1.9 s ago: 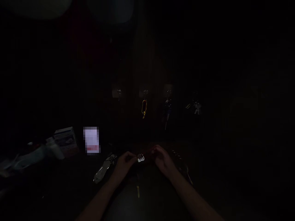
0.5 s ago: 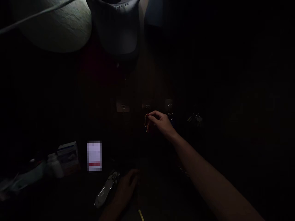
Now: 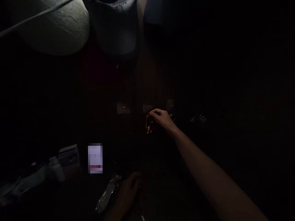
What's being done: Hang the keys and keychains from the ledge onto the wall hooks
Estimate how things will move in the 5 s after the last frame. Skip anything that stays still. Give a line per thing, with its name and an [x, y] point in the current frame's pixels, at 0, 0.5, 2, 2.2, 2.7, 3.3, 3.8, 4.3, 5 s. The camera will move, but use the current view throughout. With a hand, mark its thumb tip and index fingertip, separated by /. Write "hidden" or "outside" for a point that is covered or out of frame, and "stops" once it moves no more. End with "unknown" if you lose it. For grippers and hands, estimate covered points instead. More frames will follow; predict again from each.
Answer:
red and gold braided keychain: hidden hidden [183, 175] [173, 177] [150, 179] [152, 175] [148, 175] [144, 175] [147, 168]
left hand: [140, 180]/[143, 175] [140, 181]/[143, 178] [141, 182]/[143, 180] [141, 183]/[143, 177] [143, 187]/[145, 176] [139, 175]/[144, 173] [138, 180]/[139, 165] [141, 180]/[137, 165] [139, 176]/[139, 165]
right hand: [149, 112]/[150, 115] [152, 122]/[151, 119] [184, 176]/[181, 173] [174, 179]/[170, 176] [149, 181]/[144, 177] [154, 165]/[153, 169] [147, 177]/[148, 170] [146, 177]/[147, 172] [151, 169]/[151, 168]

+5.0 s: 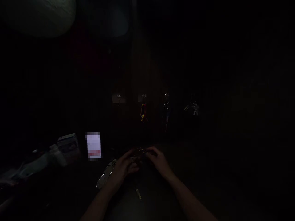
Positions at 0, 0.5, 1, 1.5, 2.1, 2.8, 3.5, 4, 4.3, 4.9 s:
red and gold braided keychain: [142, 152] [145, 138] [154, 112] [151, 112] [146, 116] [145, 114] stops
key with red strap: [137, 184] [137, 184] [137, 184] [137, 184] [137, 184] [137, 184] [137, 184] [129, 180] [127, 176] [128, 171]
left hand: [134, 158]/[135, 149] [133, 155]/[131, 145] [133, 117]/[131, 114] [136, 110]/[134, 107] [142, 125]/[140, 118] [120, 152]/[121, 146] [113, 166]/[116, 162] [117, 173]/[121, 167] [118, 169]/[120, 166] [125, 170]/[127, 168]
right hand: [146, 153]/[145, 152] [151, 137]/[149, 137] [161, 109]/[159, 111] [154, 110]/[154, 111] [150, 125]/[149, 124] [147, 148]/[146, 144] [132, 179]/[132, 174] [135, 172]/[133, 172] [133, 171]/[132, 168] [131, 170]/[127, 167]

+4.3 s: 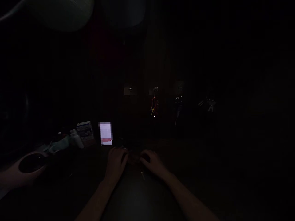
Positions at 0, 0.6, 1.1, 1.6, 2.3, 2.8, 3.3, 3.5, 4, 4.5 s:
key with red strap: [136, 160] [137, 157] [143, 157] [150, 153] [149, 144] [155, 119] [153, 104] [154, 107] stops
left hand: [127, 155]/[129, 153] [133, 157]/[135, 155] [143, 167]/[144, 157] [140, 162]/[144, 157] [138, 156]/[140, 150] [147, 136]/[153, 130] [149, 117]/[150, 109] [149, 121]/[151, 114] [156, 127]/[153, 118] [151, 144]/[153, 134]
right hand: [141, 159]/[139, 156] [139, 158]/[135, 155] [144, 147]/[143, 149] [155, 141]/[153, 143] [157, 134]/[156, 136] [158, 106]/[157, 107] [158, 94]/[158, 94] [158, 97]/[158, 97] [160, 114]/[160, 107] [156, 138]/[153, 132]

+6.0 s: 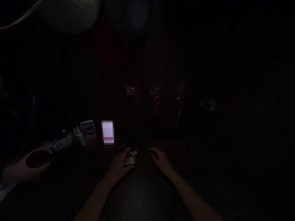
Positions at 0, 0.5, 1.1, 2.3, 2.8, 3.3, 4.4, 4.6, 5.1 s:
key with thin dark cord: [123, 144] [123, 144] [132, 136] [137, 120] [138, 120] [130, 141] [146, 136] [150, 140] [155, 141]
left hand: [132, 166]/[132, 149] [122, 148]/[124, 144] [129, 142]/[132, 139] [129, 123]/[134, 122] [132, 121]/[132, 117] [126, 141]/[130, 139] [143, 135]/[143, 138] [147, 139]/[147, 140] [151, 145]/[152, 146]
right hand: [151, 154]/[147, 151] [151, 154]/[146, 151] [152, 153]/[147, 152] [152, 153]/[147, 153] [152, 153]/[147, 152] [152, 153]/[147, 153] [150, 149]/[147, 141] [154, 147]/[150, 145] [157, 144]/[155, 143]

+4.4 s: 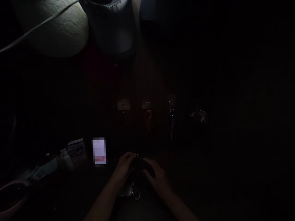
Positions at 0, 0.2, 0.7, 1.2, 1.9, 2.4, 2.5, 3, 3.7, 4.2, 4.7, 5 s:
key with thin dark cord: [137, 158] [141, 162] [148, 163] [123, 121] stops
key with black keychain: [133, 174] [133, 174] [133, 174] [133, 174] [133, 174] [133, 174] [133, 174] [133, 174] [131, 173] [129, 167] [139, 168] [141, 169]
left hand: [136, 154]/[137, 158] [140, 158]/[141, 159] [146, 165]/[147, 166] [123, 120]/[121, 121] [125, 120]/[122, 120] [124, 134]/[122, 131] [124, 139]/[123, 136] [128, 161]/[131, 159] [129, 165]/[129, 167] [127, 161]/[131, 156] [137, 171]/[138, 163] [140, 175]/[138, 163]
right hand: [145, 170]/[142, 160] [149, 166]/[145, 164] [152, 164]/[150, 162] [144, 172]/[140, 172] [146, 170]/[141, 171] [146, 169]/[142, 170] [146, 170]/[142, 170] [146, 169]/[141, 170] [146, 169]/[141, 169] [146, 169]/[142, 169] [142, 168]/[141, 167] [143, 166]/[142, 169]

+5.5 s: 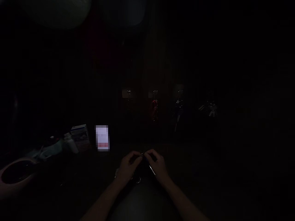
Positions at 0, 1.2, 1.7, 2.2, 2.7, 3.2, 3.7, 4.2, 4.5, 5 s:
key with black keychain: [147, 161] [125, 131] [128, 107] stops
left hand: [141, 157]/[142, 157] [124, 129]/[124, 130] [127, 103]/[127, 105] [127, 105]/[126, 106] [125, 122]/[124, 122] [124, 146]/[124, 144] [135, 174]/[139, 172] [136, 183]/[140, 181] [137, 174]/[139, 174] [132, 160]/[132, 162]
right hand: [145, 153]/[145, 157] [146, 156]/[143, 156] [145, 157]/[142, 159] [145, 157]/[142, 158] [145, 158]/[142, 159] [144, 159]/[141, 160] [144, 160]/[141, 160] [144, 160]/[141, 160] [144, 159]/[141, 159] [139, 163]/[136, 162]

